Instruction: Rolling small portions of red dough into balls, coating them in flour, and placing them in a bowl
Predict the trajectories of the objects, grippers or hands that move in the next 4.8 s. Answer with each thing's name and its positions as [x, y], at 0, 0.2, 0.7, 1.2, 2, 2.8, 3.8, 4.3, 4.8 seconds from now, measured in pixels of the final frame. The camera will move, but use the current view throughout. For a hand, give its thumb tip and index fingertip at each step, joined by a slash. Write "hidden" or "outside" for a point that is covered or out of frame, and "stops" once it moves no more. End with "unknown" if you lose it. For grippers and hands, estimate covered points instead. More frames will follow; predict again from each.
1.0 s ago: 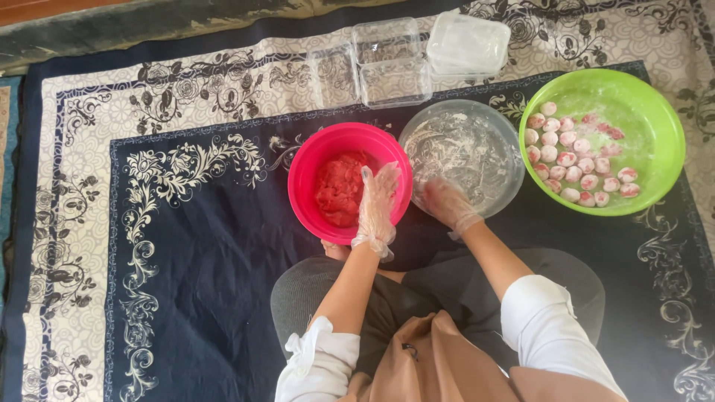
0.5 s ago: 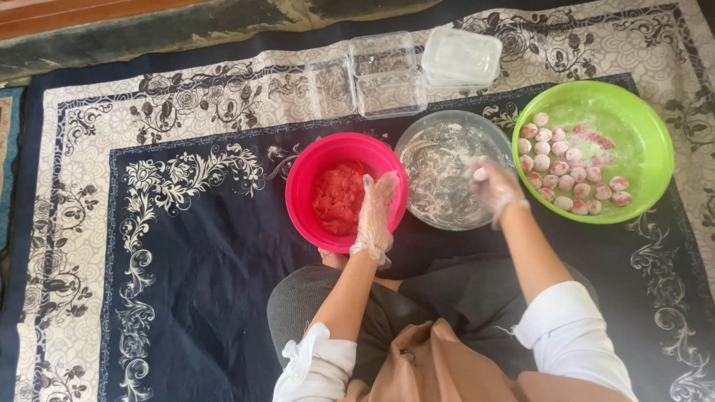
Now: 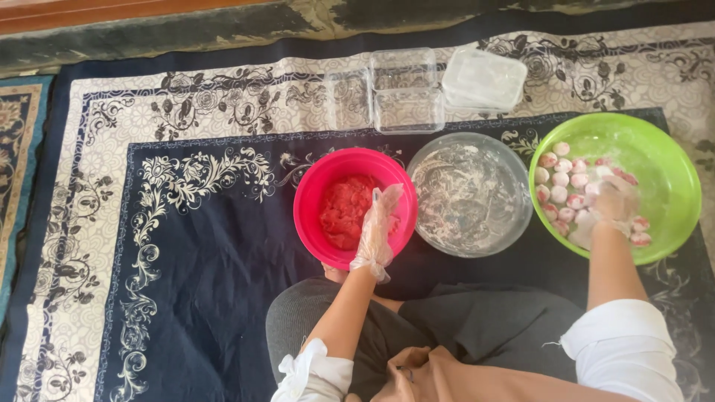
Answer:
large lump of red dough: [347, 210] [347, 210] [347, 210] [347, 210] [361, 200] [356, 196] [359, 192] [360, 194] [353, 192]
left hand: [376, 190]/[395, 186] [377, 190]/[395, 184] [377, 176]/[397, 173] [372, 170]/[394, 166] [359, 206]/[364, 204] [353, 211]/[359, 213] [347, 211]/[348, 184] [346, 207]/[355, 175] [349, 205]/[360, 174]
right hand: [606, 187]/[601, 184] [623, 187]/[622, 185] [606, 208]/[608, 205] [616, 182]/[623, 181] [389, 210]/[388, 204] [359, 220]/[370, 216] [373, 201]/[382, 169] [375, 187]/[378, 188] [370, 185]/[369, 188]

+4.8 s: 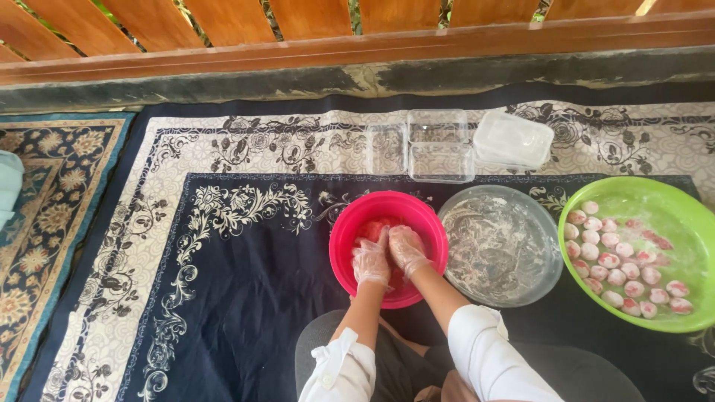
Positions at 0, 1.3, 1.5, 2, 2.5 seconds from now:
left hand: [376, 252]/[389, 224] [395, 242]/[390, 224] [398, 237]/[387, 221] [387, 257]/[394, 228] [394, 259]/[397, 231]
right hand: [396, 235]/[396, 238] [398, 242]/[395, 244] [394, 243]/[393, 246] [401, 254]/[401, 244] [399, 247]/[401, 249]

